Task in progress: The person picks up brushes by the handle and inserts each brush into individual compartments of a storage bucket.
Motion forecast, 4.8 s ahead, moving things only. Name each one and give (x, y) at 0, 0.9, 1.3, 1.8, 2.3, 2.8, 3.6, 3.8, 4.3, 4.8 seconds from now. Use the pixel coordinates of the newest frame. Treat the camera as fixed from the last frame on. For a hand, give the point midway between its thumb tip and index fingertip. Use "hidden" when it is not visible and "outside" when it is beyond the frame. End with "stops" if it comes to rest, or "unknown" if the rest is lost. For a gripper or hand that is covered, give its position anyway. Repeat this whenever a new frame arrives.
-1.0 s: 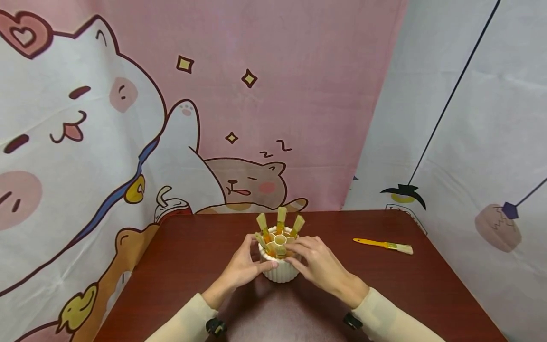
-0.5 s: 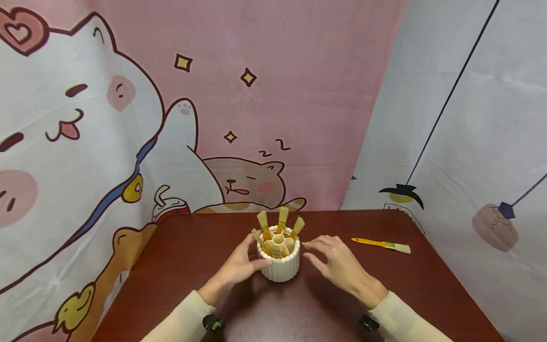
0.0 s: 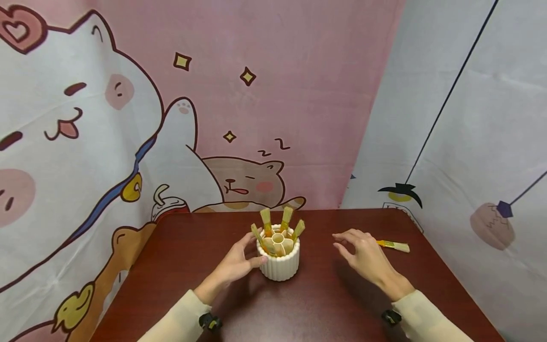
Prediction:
yellow-handled paintbrush: (383, 243) (383, 243) (379, 243) (379, 243) (380, 242) (382, 241) (373, 234) (367, 232) (354, 228) (347, 229)
right hand: (341, 243) (381, 240) (389, 242) (388, 243) (390, 244) (390, 243) (378, 236) (374, 235) (363, 230) (355, 230)

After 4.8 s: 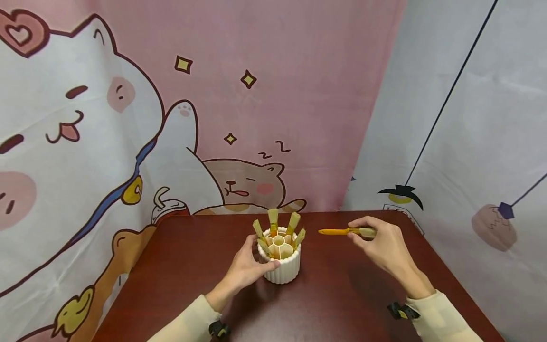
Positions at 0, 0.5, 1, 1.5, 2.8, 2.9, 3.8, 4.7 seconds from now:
yellow-handled paintbrush: (349, 231) (343, 231) (334, 233) (322, 236) (294, 239) (293, 239) (288, 246) (286, 250)
right hand: (356, 232) (351, 232) (343, 237) (329, 238) (301, 240) (300, 241) (294, 248) (293, 256)

